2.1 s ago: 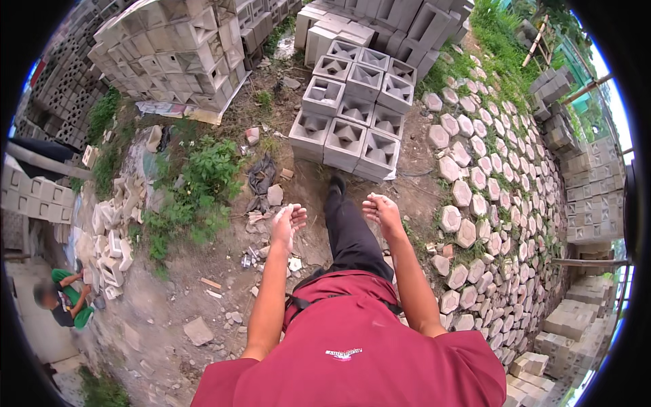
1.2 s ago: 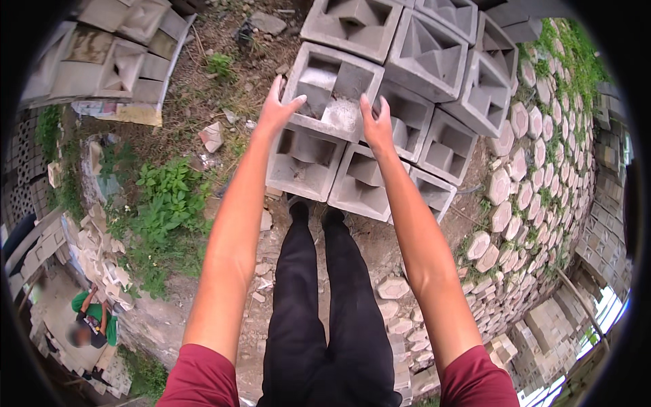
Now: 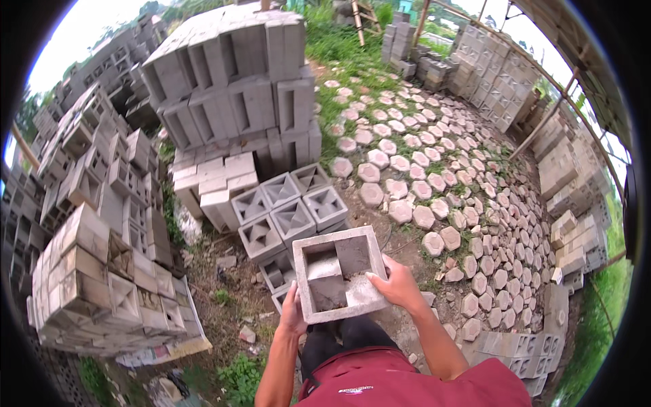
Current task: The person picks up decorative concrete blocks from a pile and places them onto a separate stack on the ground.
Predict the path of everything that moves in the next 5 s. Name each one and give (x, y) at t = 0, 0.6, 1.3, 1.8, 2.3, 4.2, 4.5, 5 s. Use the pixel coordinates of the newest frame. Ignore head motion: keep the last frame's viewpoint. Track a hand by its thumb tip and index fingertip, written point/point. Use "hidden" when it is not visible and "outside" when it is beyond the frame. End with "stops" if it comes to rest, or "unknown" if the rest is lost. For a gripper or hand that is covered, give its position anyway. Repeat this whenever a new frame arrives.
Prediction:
white-stained concrete ventilation block: (341, 275) (426, 299) (503, 367) (521, 377) (529, 386) (528, 369) stops
left hand: (294, 282)/(314, 278) (389, 285)/(402, 284) (500, 338)/(500, 345) (528, 353)/(522, 363) (533, 366)/(528, 374) (521, 357)/(514, 359) stops
right hand: (375, 271)/(384, 255) (461, 297)/(442, 292) (502, 393)/(500, 379) (513, 403)/(513, 393) (524, 406)/(522, 398) (519, 380)/(519, 378) stops

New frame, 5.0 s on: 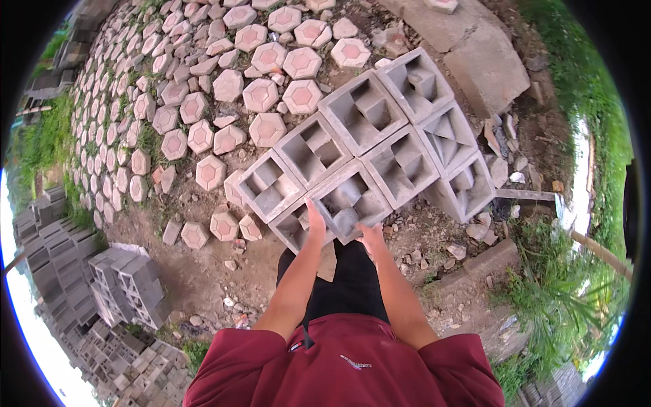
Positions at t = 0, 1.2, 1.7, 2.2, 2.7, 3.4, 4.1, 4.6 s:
white-stained concrete ventilation block: (350, 201) (294, 229) stops
left hand: (307, 198)/(313, 196) (246, 337)/(248, 331) (218, 366)/(219, 361) (195, 353)/(196, 348) (129, 337)/(130, 333) (97, 322)/(98, 319) (103, 303)/(105, 298) (107, 284)/(109, 280)
right hand: (358, 223)/(363, 216) (260, 313)/(257, 303) (216, 342)/(215, 337) (182, 342)/(183, 339) (118, 319)/(120, 317) (94, 295)/(95, 291) (92, 280)/(91, 274) (108, 282)/(108, 278)

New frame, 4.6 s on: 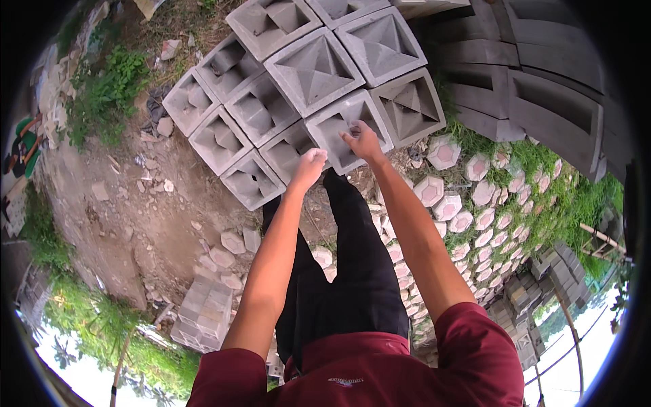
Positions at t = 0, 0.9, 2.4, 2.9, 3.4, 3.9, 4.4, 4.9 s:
gray concrete ventilation block: (349, 130) (322, 210) (178, 360) (180, 368) (210, 379) (222, 386) (219, 389) (204, 382)
left hand: (325, 154)/(327, 154) (270, 200)/(296, 185) (195, 377)/(184, 366) (201, 384)/(189, 373) (227, 391)/(218, 383) (237, 394)/(231, 388) (229, 395)/(223, 391) (205, 384)/(202, 380)
right hand: (342, 133)/(355, 124) (300, 233)/(327, 215) (152, 345)/(158, 341) (158, 356)/(166, 353) (192, 371)/(199, 370) (206, 380)/(213, 378) (203, 385)/(208, 382) (202, 384)/(196, 376)

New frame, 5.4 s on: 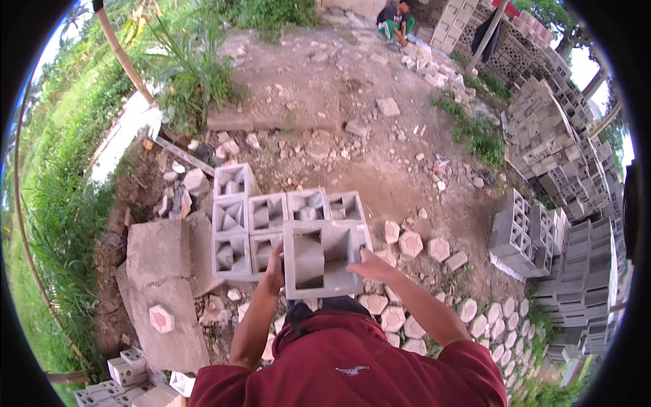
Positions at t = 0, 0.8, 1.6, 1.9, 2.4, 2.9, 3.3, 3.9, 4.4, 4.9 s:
left hand: (281, 240)/(302, 244) (302, 282)/(310, 270) (298, 269)/(300, 259) (305, 275)/(309, 272) (302, 239)/(311, 242) (387, 271)/(391, 277) (437, 293)/(435, 300) (505, 262)/(501, 268) (523, 254)/(520, 260) (563, 251)/(561, 256)
right hand: (351, 268)/(354, 257) (349, 277)/(349, 271) (331, 255)/(336, 246) (336, 258)/(343, 249) (349, 263)/(351, 258) (414, 302)/(414, 298) (445, 329)/(444, 326) (502, 299)/(499, 299) (530, 280)/(527, 280) (564, 276)/(561, 276)

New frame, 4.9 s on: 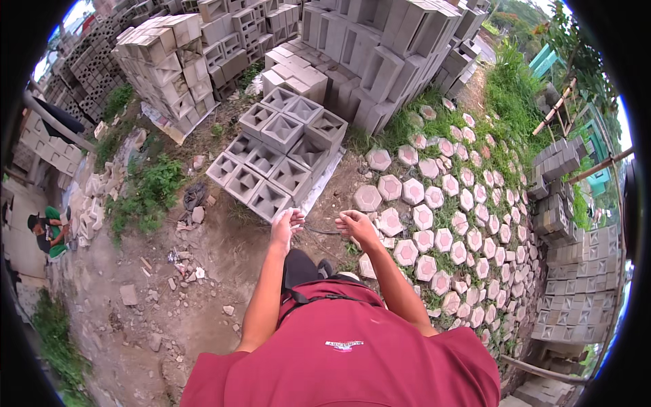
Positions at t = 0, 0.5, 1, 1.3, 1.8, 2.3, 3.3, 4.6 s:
dark concrete block with triangular pattern: (328, 125) (328, 125) (328, 125) (328, 125) (331, 137) (345, 129) (318, 183) (227, 377)
left hand: (290, 209)/(298, 212) (311, 121)/(318, 126) (297, 119)/(303, 123) (305, 135)/(308, 138) (308, 150)/(305, 149) (317, 134)/(324, 134) (334, 218)/(322, 207) (256, 406)/(243, 396)
right hand: (343, 215)/(340, 215) (359, 131)/(357, 135) (352, 98)/(351, 102) (344, 111)/(344, 115) (331, 123)/(333, 131) (346, 114)/(346, 124) (287, 161)/(294, 175) (191, 360)/(202, 364)

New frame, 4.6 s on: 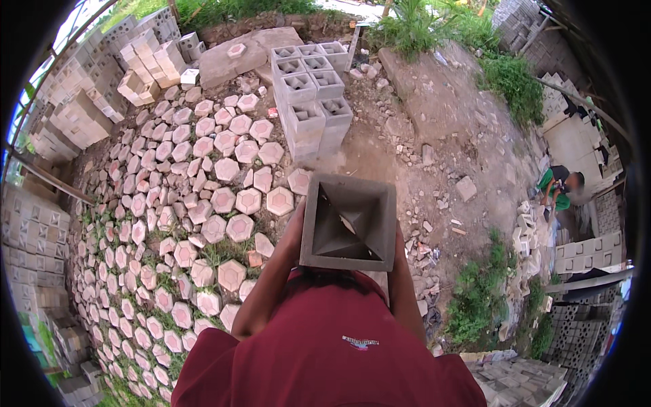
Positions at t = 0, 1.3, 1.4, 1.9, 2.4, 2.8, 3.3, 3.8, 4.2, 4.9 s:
dark concrete block with triangular pattern: (349, 222) (320, 102) (320, 106) (311, 114) (310, 116) (309, 103) (309, 103) (309, 103) hidden hidden
left hand: (306, 198)/(326, 201) (297, 103)/(304, 106) (298, 106)/(305, 109) (288, 114)/(295, 117) (288, 115)/(293, 120) (292, 101)/(295, 107) (332, 80)/(334, 87) (376, 136)/(373, 145) (377, 236)/(371, 243) (384, 339)/(375, 339)
right hand: (395, 218)/(382, 213) (336, 85)/(327, 94) (334, 90)/(325, 98) (326, 101)/(319, 107) (325, 101)/(320, 110) (324, 96)/(326, 102) (368, 97)/(364, 100) (379, 171)/(375, 173) (355, 274)/(354, 271) (329, 355)/(329, 351)

